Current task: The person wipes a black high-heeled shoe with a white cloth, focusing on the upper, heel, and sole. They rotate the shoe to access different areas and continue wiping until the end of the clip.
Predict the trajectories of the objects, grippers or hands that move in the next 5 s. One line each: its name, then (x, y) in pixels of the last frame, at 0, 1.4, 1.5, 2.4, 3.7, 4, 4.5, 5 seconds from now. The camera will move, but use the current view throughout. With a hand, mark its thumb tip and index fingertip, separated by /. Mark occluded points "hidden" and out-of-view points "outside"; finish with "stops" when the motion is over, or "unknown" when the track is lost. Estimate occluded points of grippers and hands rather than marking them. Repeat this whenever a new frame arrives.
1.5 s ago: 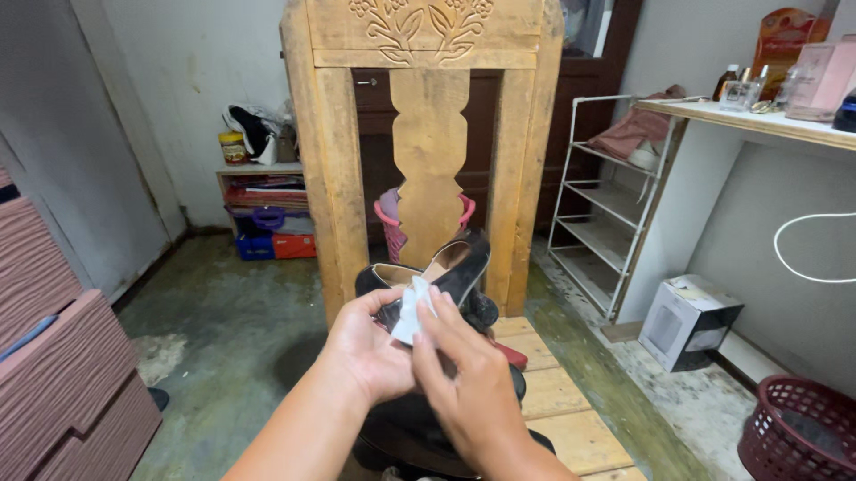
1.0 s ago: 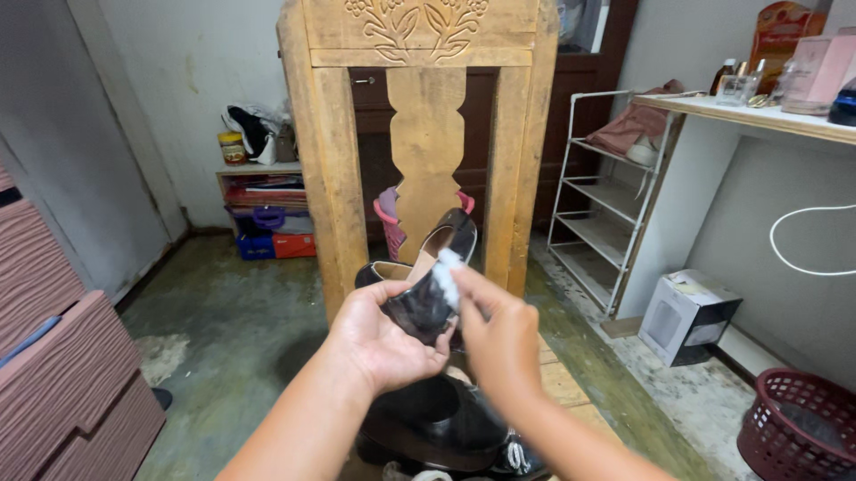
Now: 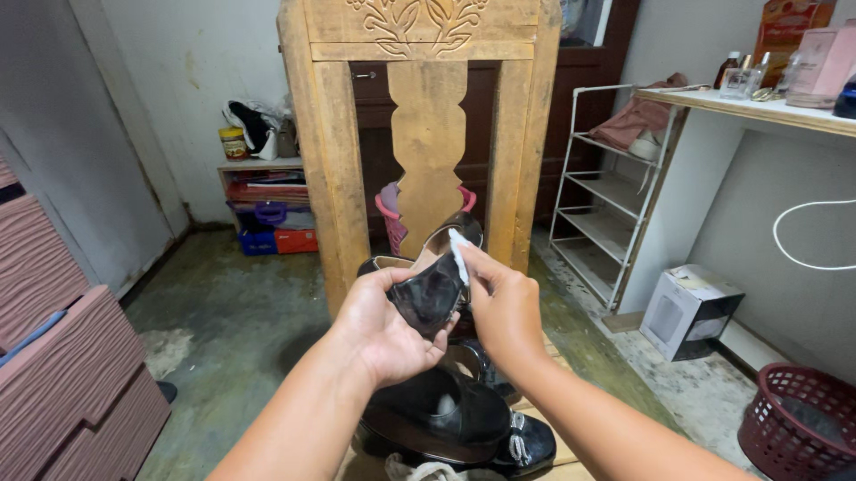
white cloth: (459, 254) (428, 276) (449, 265) (431, 261) (461, 239) (447, 260) (438, 274) (418, 292)
left hand: (411, 271)/(443, 283) (395, 274)/(434, 282) (401, 277)/(439, 292) (397, 274)/(432, 288) (399, 280)/(433, 293) (391, 284)/(428, 298) (391, 286)/(427, 301) (384, 289)/(418, 300)
right hand: (466, 270)/(459, 243) (458, 309)/(433, 275) (472, 290)/(452, 256) (457, 292)/(436, 255) (484, 263)/(470, 226) (481, 287)/(454, 246) (470, 302)/(443, 259) (438, 322)/(425, 284)

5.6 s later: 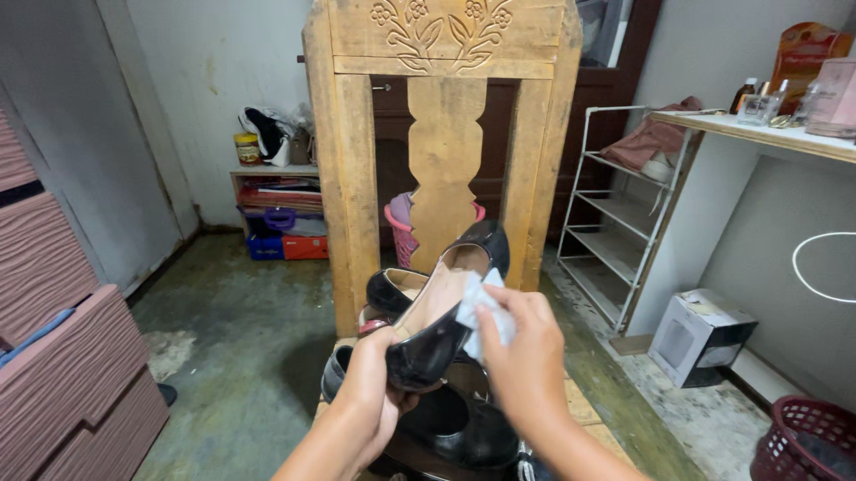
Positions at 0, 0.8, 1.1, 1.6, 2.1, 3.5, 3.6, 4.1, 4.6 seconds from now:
black high-heeled shoe: (444, 305) (465, 313) (466, 313) (481, 263) (475, 329) (471, 347) (463, 348) stops
white cloth: (483, 310) (521, 285) (524, 289) (517, 292) (510, 277) (507, 261) (497, 261) (487, 258) (493, 261)
left hand: (398, 333)/(420, 338) (413, 360)/(433, 315) (413, 361)/(419, 324) (495, 275)/(508, 287) (453, 238)/(474, 241) (474, 248)/(473, 259) (467, 257)/(471, 262) (468, 264)/(474, 270) (472, 262)/(476, 269)
right hand: (485, 314)/(494, 293) (515, 290)/(537, 286) (513, 297)/(540, 288) (499, 295)/(526, 278) (521, 273)/(523, 271) (520, 297)/(512, 253) (511, 298)/(501, 257) (498, 293)/(489, 257) (505, 315)/(489, 262)

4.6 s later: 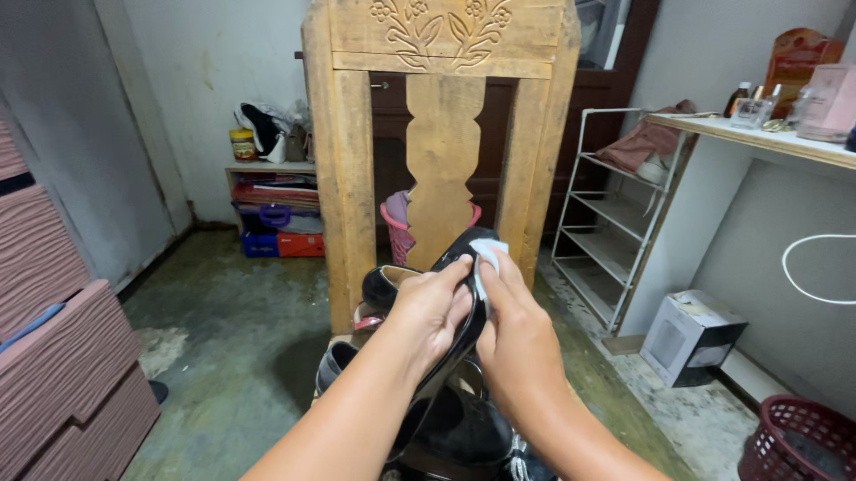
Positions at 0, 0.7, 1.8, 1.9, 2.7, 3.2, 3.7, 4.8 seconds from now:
black high-heeled shoe: (455, 342) (414, 322) (384, 309) (389, 303) (426, 272) (461, 299) (450, 329) (456, 352)
white cloth: (487, 259) (510, 247) (482, 261) (478, 257) (503, 307) (487, 275) (480, 276) (514, 287)
left hand: (466, 260)/(470, 266) (506, 286)/(505, 275) (494, 328)/(507, 299) (487, 331)/(501, 302) (487, 306)/(493, 316) (455, 285)/(472, 298) (447, 296)/(475, 308) (464, 316)/(480, 331)
right hand: (498, 313)/(483, 260) (515, 297)/(499, 250) (508, 318)/(484, 260) (504, 325)/(480, 262) (515, 319)/(511, 287) (497, 296)/(483, 259) (501, 316)/(475, 271) (524, 319)/(507, 277)

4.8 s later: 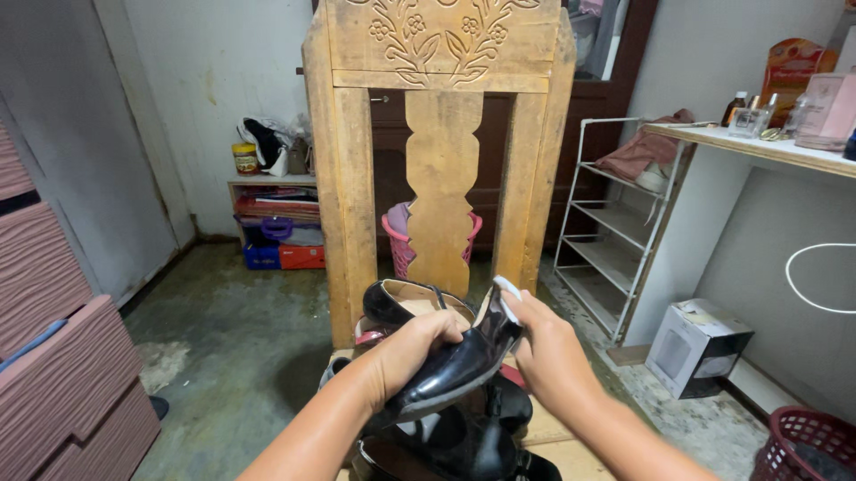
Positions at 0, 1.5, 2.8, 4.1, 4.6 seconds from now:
black high-heeled shoe: (452, 363) (454, 361) (436, 343) (449, 361) (450, 354)
white cloth: (508, 297) (513, 301) (464, 311) (512, 295) (510, 292)
left hand: (459, 327)/(475, 343) (460, 327)/(464, 349) (436, 306)/(458, 319) (450, 326)/(469, 352) (457, 317)/(478, 341)
right hand: (519, 329)/(501, 287) (530, 347)/(509, 298) (491, 355)/(463, 307) (529, 323)/(509, 290) (529, 321)/(506, 284)

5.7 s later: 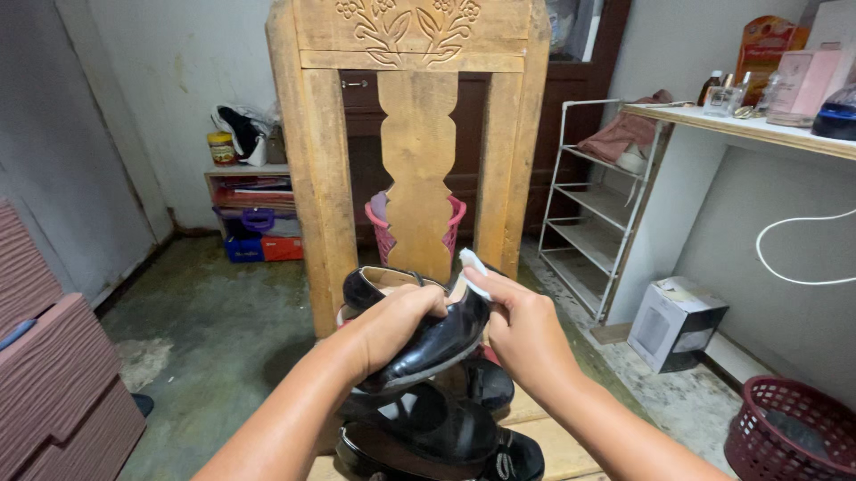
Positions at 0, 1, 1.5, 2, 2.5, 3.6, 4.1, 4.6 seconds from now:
black high-heeled shoe: (435, 339) (442, 341) (443, 327) (431, 317) (415, 307) (419, 305) (421, 302) (423, 310)
white cloth: (473, 271) (465, 272) (469, 269) (459, 274) (446, 279) (440, 279) (453, 282) (439, 289)
left hand: (434, 303)/(430, 331) (446, 323)/(435, 334) (437, 320)/(430, 322) (427, 303)/(431, 308) (400, 274)/(433, 302) (406, 272)/(440, 290) (410, 245)/(438, 286) (410, 263)/(420, 287)
right hand: (499, 309)/(468, 268) (485, 312)/(462, 270) (481, 297)/(462, 253) (482, 323)/(457, 265) (474, 324)/(441, 269) (460, 332)/(432, 277) (471, 334)/(445, 277) (465, 337)/(436, 293)

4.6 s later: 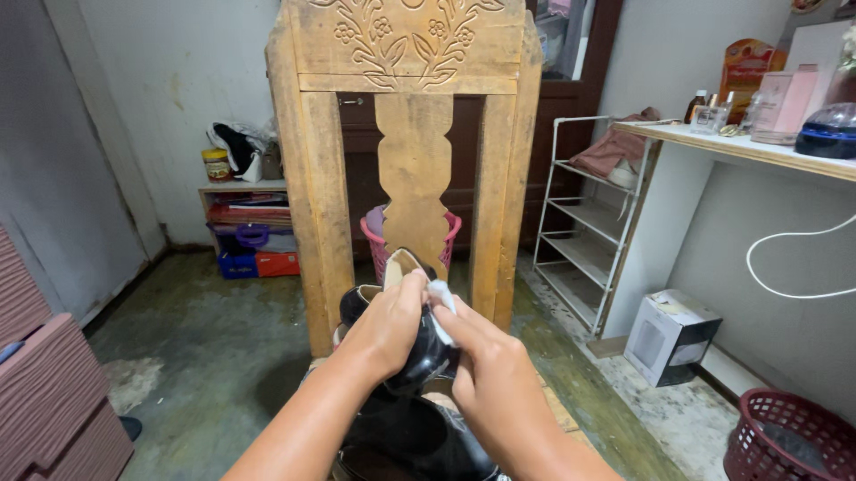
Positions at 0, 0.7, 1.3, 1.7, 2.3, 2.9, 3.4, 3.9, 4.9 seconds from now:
black high-heeled shoe: (425, 327) (412, 306) (407, 330) (389, 330) (381, 331) (379, 331) (372, 325) (372, 332) (381, 335)
white cloth: (441, 307) (423, 352) (452, 278) (489, 255) (481, 263) (477, 290) (467, 272) (449, 291) (483, 273)
left hand: (412, 281)/(422, 304) (421, 282)/(425, 322) (416, 271)/(425, 307) (474, 290)/(453, 319) (463, 302)/(446, 317) (453, 296)/(445, 304) (447, 304)/(449, 300) (425, 266)/(458, 275) (415, 256)/(460, 269)
right hand: (468, 356)/(439, 311) (444, 412)/(412, 368) (472, 334)/(450, 288) (499, 259)/(490, 234) (494, 256)/(511, 234) (495, 292)/(494, 292) (474, 304)/(449, 274) (462, 321)/(438, 276) (496, 308)/(472, 275)

